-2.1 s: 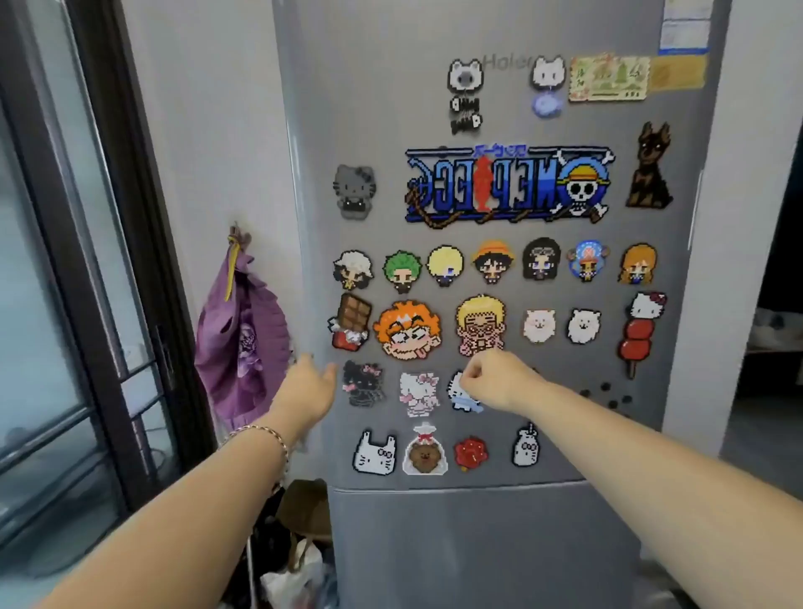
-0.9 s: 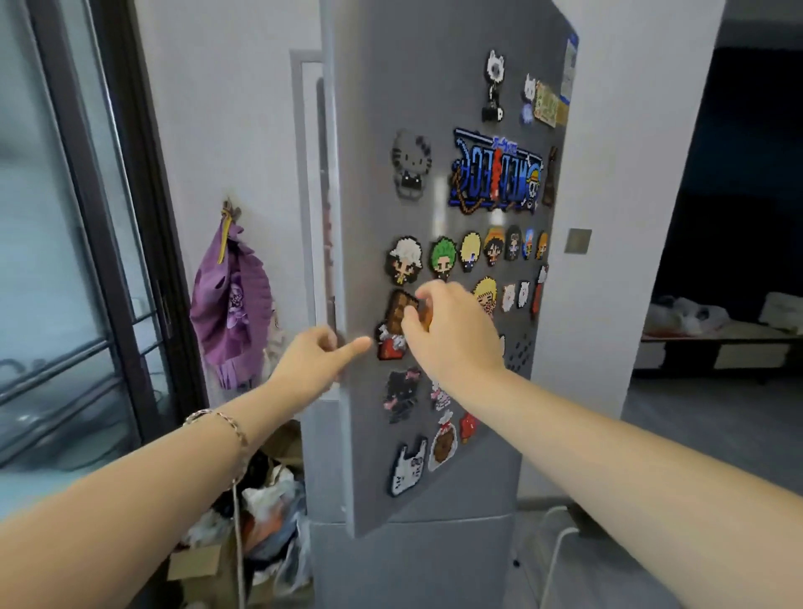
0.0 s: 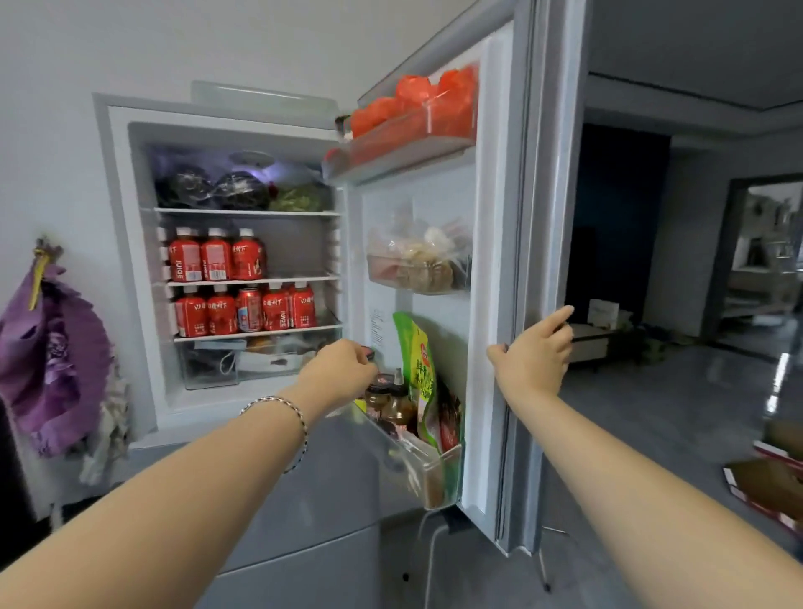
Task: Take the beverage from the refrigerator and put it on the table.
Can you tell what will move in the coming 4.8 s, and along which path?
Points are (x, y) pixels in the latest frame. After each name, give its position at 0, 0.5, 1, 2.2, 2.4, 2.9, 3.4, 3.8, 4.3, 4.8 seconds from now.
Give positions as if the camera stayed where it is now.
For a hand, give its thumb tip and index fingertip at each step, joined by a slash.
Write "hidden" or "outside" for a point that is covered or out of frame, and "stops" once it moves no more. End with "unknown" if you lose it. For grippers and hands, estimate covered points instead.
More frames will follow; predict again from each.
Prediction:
gray refrigerator door with magnets: (433, 270) (459, 276) (459, 276) hidden hidden hidden hidden hidden hidden hidden
bunch of three red juice bottles: (216, 257) (216, 257) (216, 257) (225, 261) (225, 259) (215, 260) (206, 263) (209, 265) (159, 315) outside
left hand: (365, 366)/(365, 382) (373, 348)/(373, 359) (211, 297)/(210, 301) (227, 246)/(206, 239) (227, 250)/(207, 238) (217, 248)/(206, 239) (203, 256)/(195, 246) (206, 261)/(197, 247) (171, 309)/(137, 297) outside
right hand: (497, 345)/(573, 309) (450, 315)/(437, 313) (282, 311)/(283, 320) (234, 265)/(234, 251) (238, 260)/(233, 252) (219, 260)/(217, 252) (206, 265)/(208, 251) (214, 269)/(216, 250) (171, 324)/(156, 303) (2, 516)/outside

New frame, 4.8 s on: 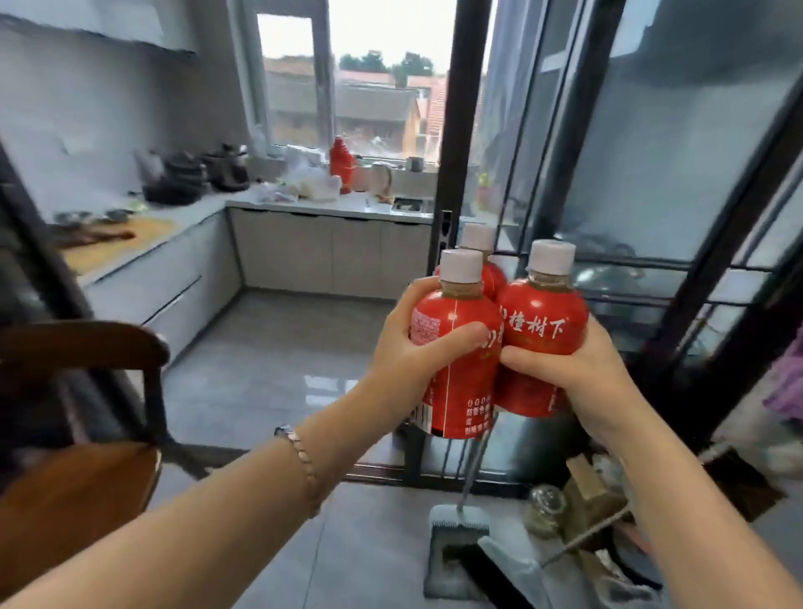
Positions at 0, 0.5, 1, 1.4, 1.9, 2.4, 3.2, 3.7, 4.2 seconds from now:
bunch of three red juice bottles: (492, 339) outside hidden hidden hidden hidden hidden hidden hidden
left hand: (490, 345)/(467, 289) outside unknown
right hand: (494, 379)/(507, 303) outside unknown

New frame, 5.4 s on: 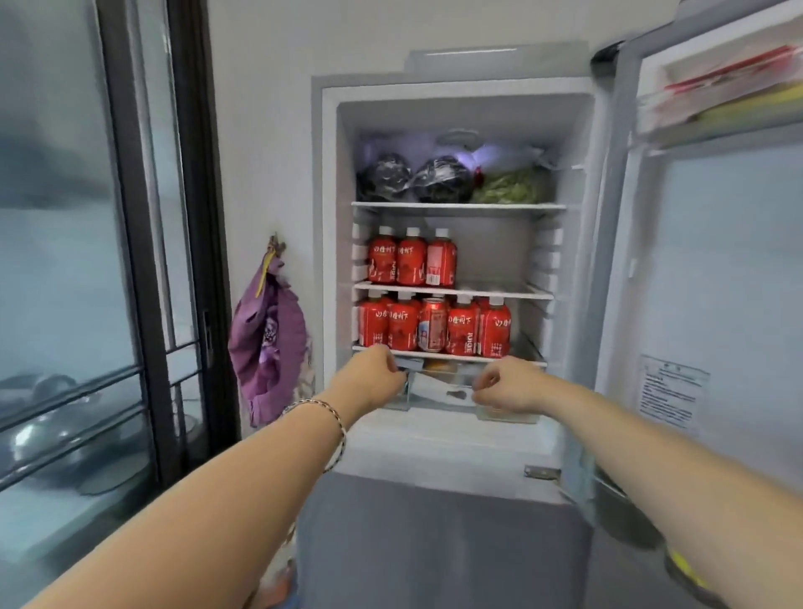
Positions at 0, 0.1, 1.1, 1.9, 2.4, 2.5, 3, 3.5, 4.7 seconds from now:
bunch of three red juice bottles: (412, 260) (412, 260) (415, 259) (409, 257) (409, 254) (409, 253) (356, 294) outside hidden
left hand: (396, 372)/(397, 373) (398, 335)/(398, 332) (428, 252)/(401, 239) (410, 250)/(403, 241) (411, 246)/(401, 234) (410, 248)/(402, 233) (367, 295)/(335, 272) outside unknown
right hand: (469, 398)/(466, 397) (457, 355)/(456, 357) (426, 258)/(457, 241) (411, 261)/(411, 254) (407, 260)/(416, 247) (407, 262)/(417, 246) (358, 308)/(355, 276) outside unknown

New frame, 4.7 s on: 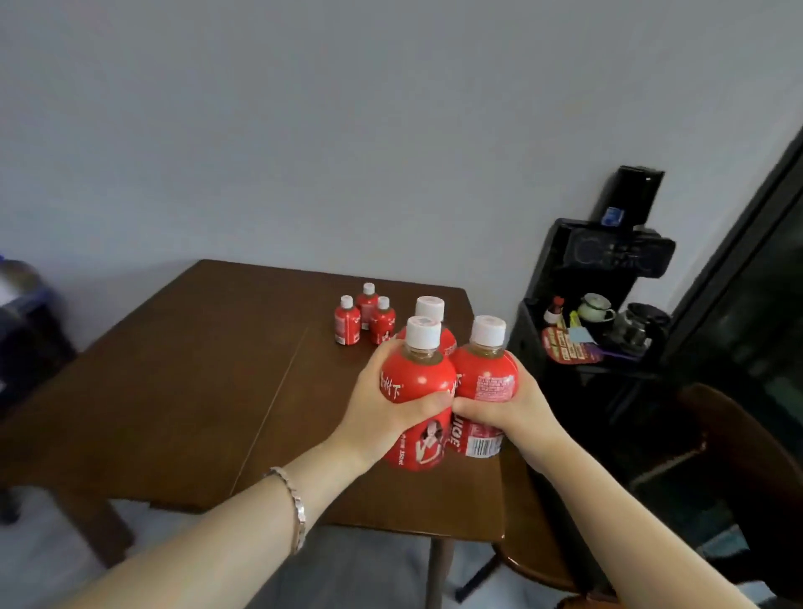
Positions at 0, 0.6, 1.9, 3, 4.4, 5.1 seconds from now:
bunch of three red juice bottles: (445, 392) (302, 266) (328, 298) (304, 279) hidden hidden
left hand: (450, 397)/(428, 341) (327, 311)/(328, 299) (326, 345)/(307, 323) (472, 406)/(476, 409) unknown
right hand: (450, 411)/(466, 353) (320, 323)/(345, 318) (344, 346)/(371, 350) (479, 463)/(494, 475) unknown

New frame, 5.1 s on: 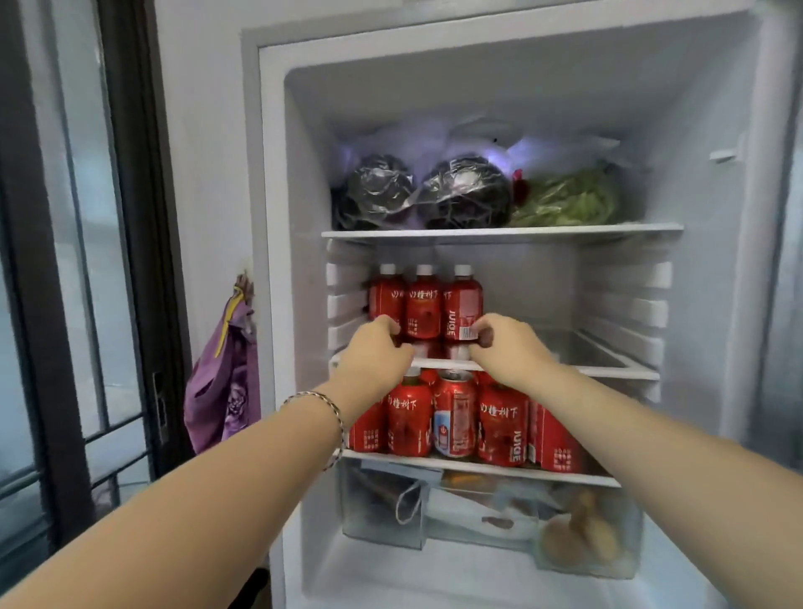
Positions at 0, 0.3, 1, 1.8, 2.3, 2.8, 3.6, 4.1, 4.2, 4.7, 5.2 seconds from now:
bunch of three red juice bottles: (425, 305) (425, 305) (429, 308) (426, 308) (429, 310) (424, 313) (205, 524) hidden hidden hidden hidden
left hand: (406, 340)/(397, 324) (436, 315)/(404, 285) (442, 300)/(412, 280) (424, 286)/(416, 287) (432, 301)/(415, 282) (431, 298)/(410, 286) (206, 510)/(198, 440) unknown
right hand: (470, 347)/(468, 328) (449, 327)/(466, 294) (448, 320)/(453, 281) (430, 308)/(426, 297) (435, 311)/(433, 297) (429, 308)/(426, 292) (216, 536)/(234, 452) unknown

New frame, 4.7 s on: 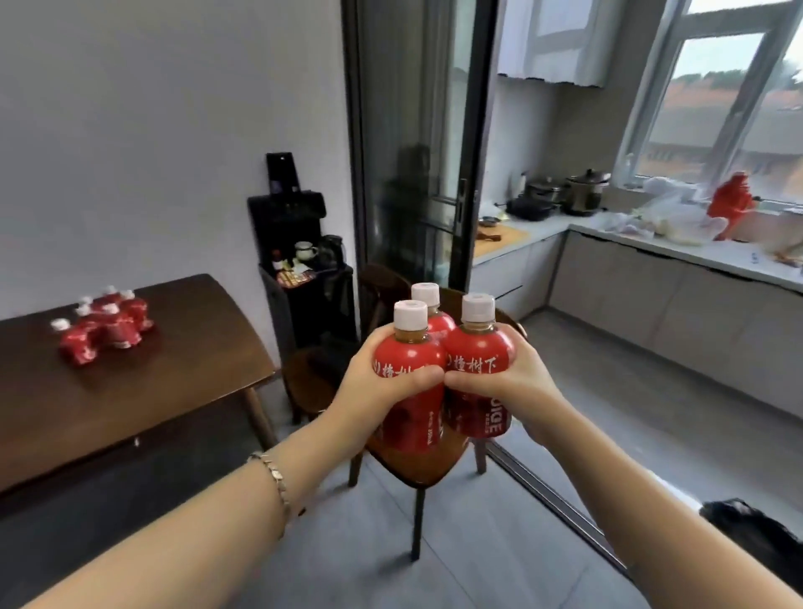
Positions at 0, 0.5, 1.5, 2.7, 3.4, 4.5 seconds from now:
bunch of three red juice bottles: (442, 373) (99, 309) outside outside outside hidden
left hand: (449, 379)/(421, 325) (100, 313)/(95, 292) outside outside (10, 324)/(1, 334) (492, 358)/(484, 353)
right hand: (441, 380)/(468, 325) (122, 326)/(144, 286) outside outside (22, 315)/(33, 318) (507, 415)/(523, 434)

